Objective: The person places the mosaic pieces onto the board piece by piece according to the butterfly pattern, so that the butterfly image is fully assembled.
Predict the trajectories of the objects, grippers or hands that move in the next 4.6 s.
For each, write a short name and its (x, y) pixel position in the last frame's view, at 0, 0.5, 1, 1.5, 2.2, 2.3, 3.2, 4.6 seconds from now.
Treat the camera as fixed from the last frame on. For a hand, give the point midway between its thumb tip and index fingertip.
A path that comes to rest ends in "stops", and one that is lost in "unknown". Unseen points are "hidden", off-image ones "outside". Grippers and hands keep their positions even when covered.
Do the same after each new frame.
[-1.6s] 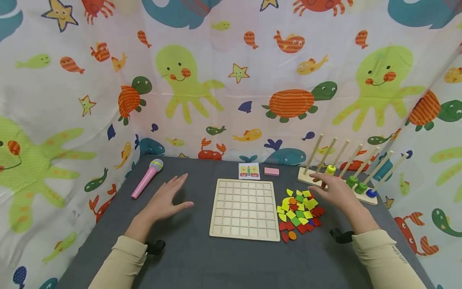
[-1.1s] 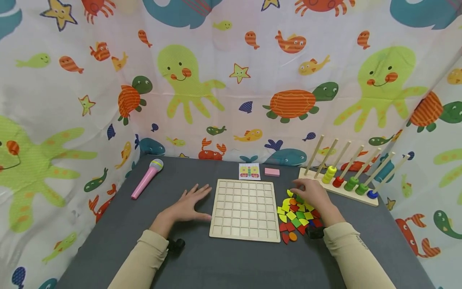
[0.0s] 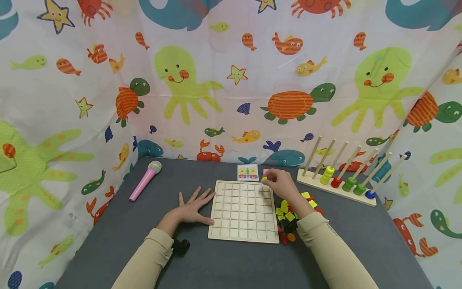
yellow quarter-circle tile: (264, 179) (238, 182) (221, 189) stops
right hand: (264, 179) (239, 182) (225, 185) (221, 189) (225, 186) (227, 184) (252, 184) (285, 208)

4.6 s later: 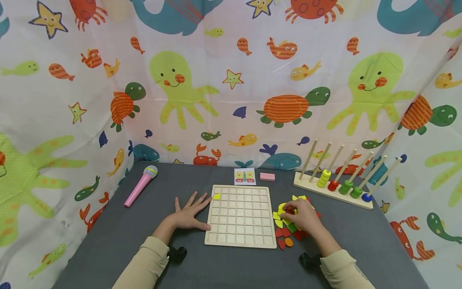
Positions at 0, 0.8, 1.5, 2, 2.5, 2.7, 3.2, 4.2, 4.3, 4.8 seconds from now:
yellow square tile: (282, 212) (273, 200) (238, 187) (227, 195) stops
right hand: (282, 212) (274, 201) (241, 185) (229, 190) (226, 194) (227, 192) (239, 187) (287, 190) (290, 191) (295, 198)

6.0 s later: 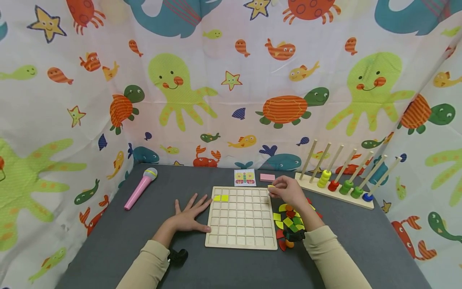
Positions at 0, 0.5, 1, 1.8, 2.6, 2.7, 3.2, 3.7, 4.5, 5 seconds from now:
yellow quarter-circle tile: (271, 186) (251, 190) (234, 196) stops
orange round tile: (289, 207) (289, 207) (289, 207) (289, 207) (289, 207) (289, 207) (289, 207) (289, 207) (275, 197) (250, 194)
right hand: (271, 185) (250, 189) (236, 195) (240, 192) (264, 189) (268, 191) (288, 198) (290, 206) (276, 196) (252, 192)

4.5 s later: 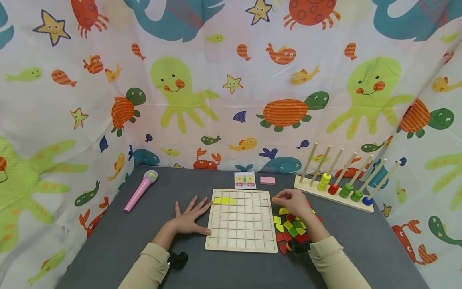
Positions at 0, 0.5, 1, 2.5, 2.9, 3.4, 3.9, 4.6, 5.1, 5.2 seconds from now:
orange round tile: (275, 199) (251, 196) (241, 201) stops
yellow quarter-circle tile: (282, 211) (282, 211) (282, 211) (282, 211) (282, 211) (282, 210) (277, 204) (252, 198) (249, 202) (249, 202)
right hand: (276, 198) (253, 195) (243, 199) (286, 206) (287, 208) (282, 208) (279, 204) (254, 194) (250, 198) (250, 198)

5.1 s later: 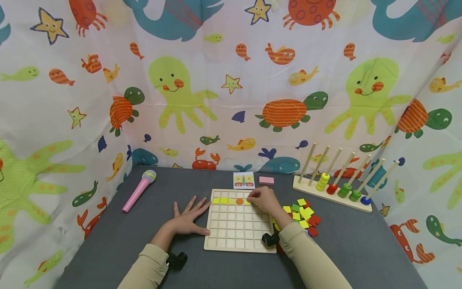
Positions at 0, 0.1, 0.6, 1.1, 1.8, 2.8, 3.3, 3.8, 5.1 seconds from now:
yellow square tile: (287, 210) (287, 210) hidden hidden (287, 209) (259, 198) (255, 202) stops
right hand: (249, 198) (249, 198) (256, 193) (273, 198) (287, 207) (262, 194) (256, 198) (261, 197) (281, 226)

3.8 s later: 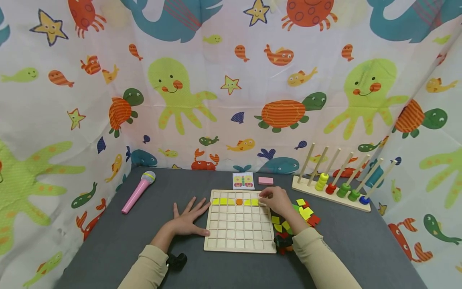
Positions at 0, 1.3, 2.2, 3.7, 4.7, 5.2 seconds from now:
yellow quarter-circle tile: (278, 228) (279, 228) (273, 192) (263, 203) stops
right hand: (261, 198) (281, 227) (272, 192) (264, 198) (276, 216) (277, 216)

